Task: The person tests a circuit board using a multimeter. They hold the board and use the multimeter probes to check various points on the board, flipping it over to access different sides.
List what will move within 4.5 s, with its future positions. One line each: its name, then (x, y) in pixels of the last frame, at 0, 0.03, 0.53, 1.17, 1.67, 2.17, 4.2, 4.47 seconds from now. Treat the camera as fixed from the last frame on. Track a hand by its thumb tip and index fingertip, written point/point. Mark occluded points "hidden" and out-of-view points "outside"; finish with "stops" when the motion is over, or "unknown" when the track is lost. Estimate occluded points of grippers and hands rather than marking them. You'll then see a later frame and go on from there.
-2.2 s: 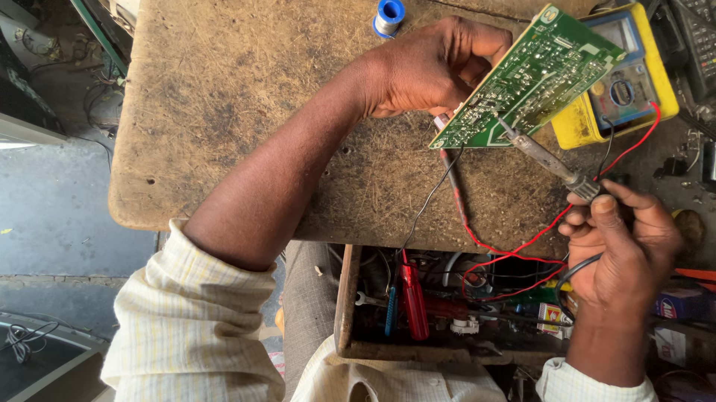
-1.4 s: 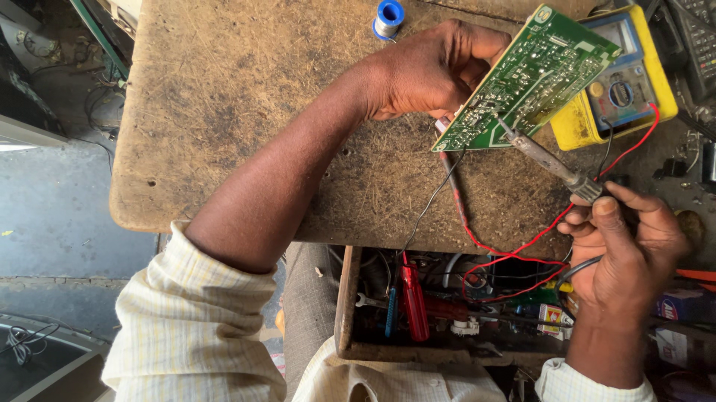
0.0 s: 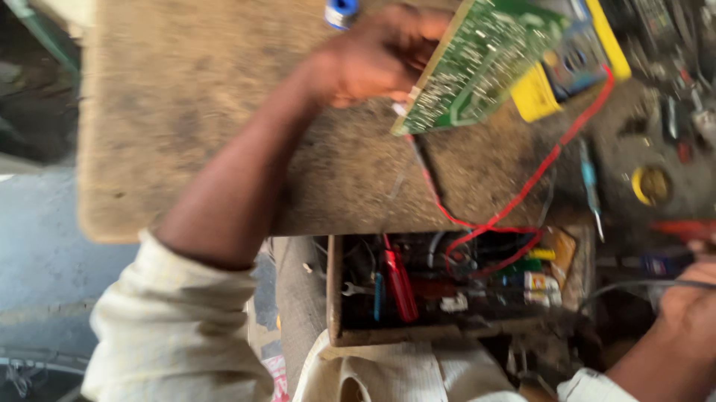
green and orange circuit board: (479, 65) (477, 67) (406, 100) (426, 85) (449, 91) (443, 89) (439, 123) (439, 123)
left hand: (425, 104)/(476, 54) (418, 102)/(471, 56) (388, 120)/(411, 87) (417, 84)/(422, 76) (415, 102)/(426, 85) (369, 90)/(396, 81) (384, 175)/(382, 160) (383, 162)/(389, 149)
right hand: outside/(715, 238) outside/(714, 236) (683, 205)/(676, 198) (478, 217)/(500, 195) (610, 212)/(643, 200) (443, 241)/(473, 214) unknown

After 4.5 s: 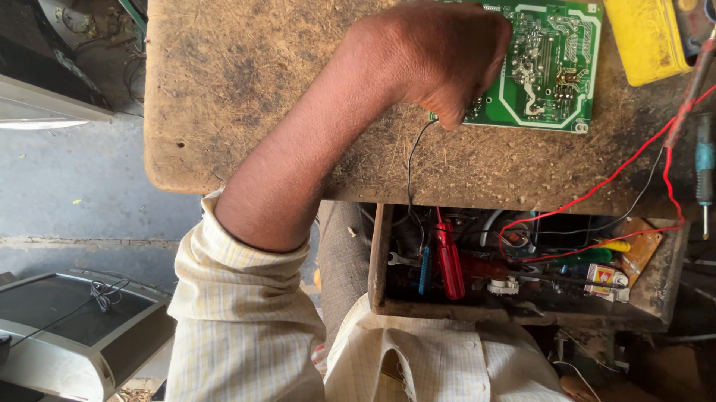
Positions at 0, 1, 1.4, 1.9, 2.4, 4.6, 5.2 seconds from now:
left hand: (442, 111)/(451, 96) (434, 109)/(446, 96) (429, 103)/(443, 95) (424, 101)/(440, 91) (432, 106)/(448, 98) (434, 14)/(430, 8) outside
right hand: (692, 169)/(680, 167) (624, 142)/(594, 138) (613, 175)/(615, 208) (640, 147)/(628, 138) (649, 156)/(635, 132) (698, 145)/outside (591, 4)/outside

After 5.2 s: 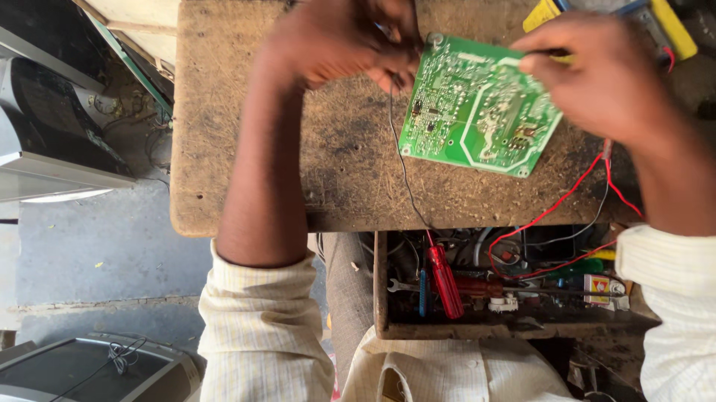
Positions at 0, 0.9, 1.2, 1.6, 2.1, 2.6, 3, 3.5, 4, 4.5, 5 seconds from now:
green and orange circuit board: (483, 106) (448, 125) stops
red multimeter probe: (607, 147) (607, 147) (607, 147) (607, 147) (670, 89) (606, 69) (552, 51) (519, 87) (496, 95) (489, 102) (478, 109)
black multimeter probe: hidden (422, 69) (437, 68) (426, 82) (422, 81) (414, 87) (408, 92) (408, 91) (403, 90) hidden hidden
left hand: (416, 62)/(413, 56) (418, 72)/(414, 68) (422, 78)/(420, 72) (424, 84)/(422, 75) (420, 89)/(418, 82) (415, 98)/(415, 86) (409, 108)/(407, 97) (408, 103)/(409, 95) (408, 104)/(414, 101) (408, 108)/(416, 105) (403, 109)/(417, 110)
right hand: (523, 59)/(517, 41) (565, 156)/(557, 151) (693, 211)/(705, 203) (633, 208)/(658, 191) (654, 156)/(659, 124) (681, 156)/(682, 143) (534, 77)/(543, 65) (497, 88)/(507, 71) (463, 99)/(465, 87) (457, 103)/(457, 97) (445, 115)/(445, 107)

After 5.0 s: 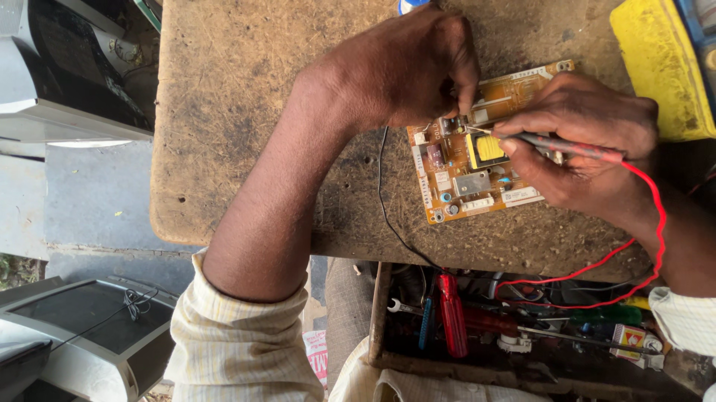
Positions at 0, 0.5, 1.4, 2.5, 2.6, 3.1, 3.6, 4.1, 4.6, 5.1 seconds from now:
red multimeter probe: (550, 143) (551, 137) (556, 134) (565, 132) (563, 133) (559, 132) (553, 135) (547, 135) stops
left hand: (443, 109)/(461, 113) (445, 101)/(458, 111) (442, 102)/(465, 109) (447, 116)/(458, 116) (451, 115)/(459, 114) (444, 118)/(444, 121) (441, 116)/(450, 109) (441, 115)/(444, 99) (447, 117)/(452, 89) (449, 110)/(448, 94)
right hand: (498, 132)/(502, 125) (498, 129)/(499, 124) (501, 131)/(505, 120) (508, 121)/(513, 114) (507, 123)/(516, 111) (509, 125)/(520, 106) (503, 118)/(512, 108) (500, 124)/(505, 108) (497, 132)/(501, 115) (498, 131)/(501, 114)

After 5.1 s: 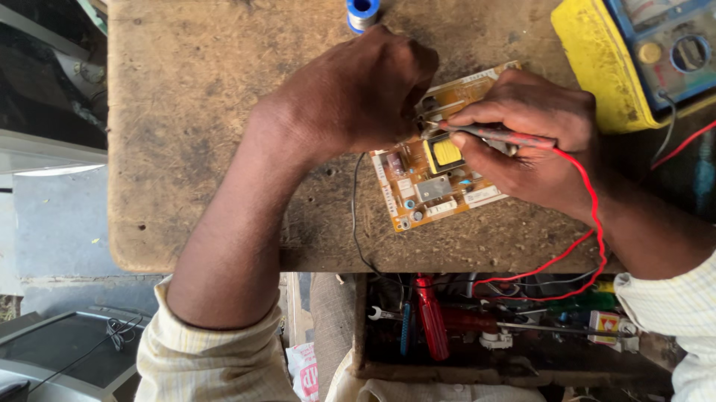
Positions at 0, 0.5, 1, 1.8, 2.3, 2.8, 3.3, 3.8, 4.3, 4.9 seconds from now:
red multimeter probe: (496, 134) (494, 131) (495, 132) (491, 133) (492, 134) (493, 133) (528, 123) (525, 154) (491, 147) (489, 150)
black multimeter probe: hidden hidden hidden hidden hidden hidden hidden (377, 83) (387, 117) (385, 121)
left hand: (408, 115)/(406, 99) (404, 113)/(404, 97) (404, 120)/(405, 92) (419, 123)/(408, 89) (411, 125)/(409, 92) (415, 125)/(408, 92) (411, 116)/(414, 104) (382, 92)/(388, 94) (373, 107)/(386, 107) (377, 110)/(390, 113)
right hand: (455, 134)/(455, 117) (453, 131)/(453, 115) (452, 128)/(452, 114) (450, 133)/(449, 115) (451, 135)/(450, 117) (452, 132)/(451, 116) (485, 111)/(491, 102) (486, 131)/(469, 113) (452, 133)/(464, 122) (452, 138)/(460, 128)

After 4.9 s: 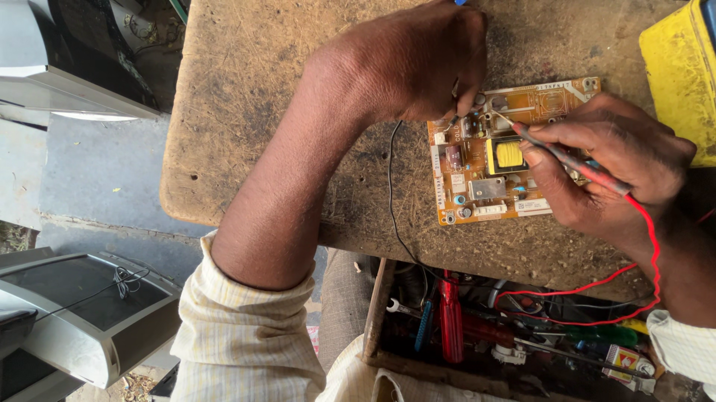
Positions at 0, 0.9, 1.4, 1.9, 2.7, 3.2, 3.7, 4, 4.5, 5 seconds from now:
red multimeter probe: (567, 159) (524, 163) (520, 163) (520, 164) (523, 162) (584, 135) (559, 143) (560, 146) (555, 147) (541, 149)
left hand: (447, 103)/(460, 108) (443, 93)/(459, 107) (442, 102)/(462, 117) (440, 106)/(459, 116) (449, 108)/(455, 96) (443, 106)/(458, 103) (444, 111)/(454, 100) (437, 116)/(450, 106) (440, 113)/(453, 100) (445, 113)/(457, 101)
right hand: (528, 141)/(543, 131) (504, 153)/(494, 135) (502, 163)/(495, 141) (503, 163)/(497, 141) (501, 158)/(495, 138) (551, 123)/(562, 110) (523, 127)/(531, 114) (525, 132)/(531, 116) (521, 131)/(529, 116) (515, 142)/(511, 126)

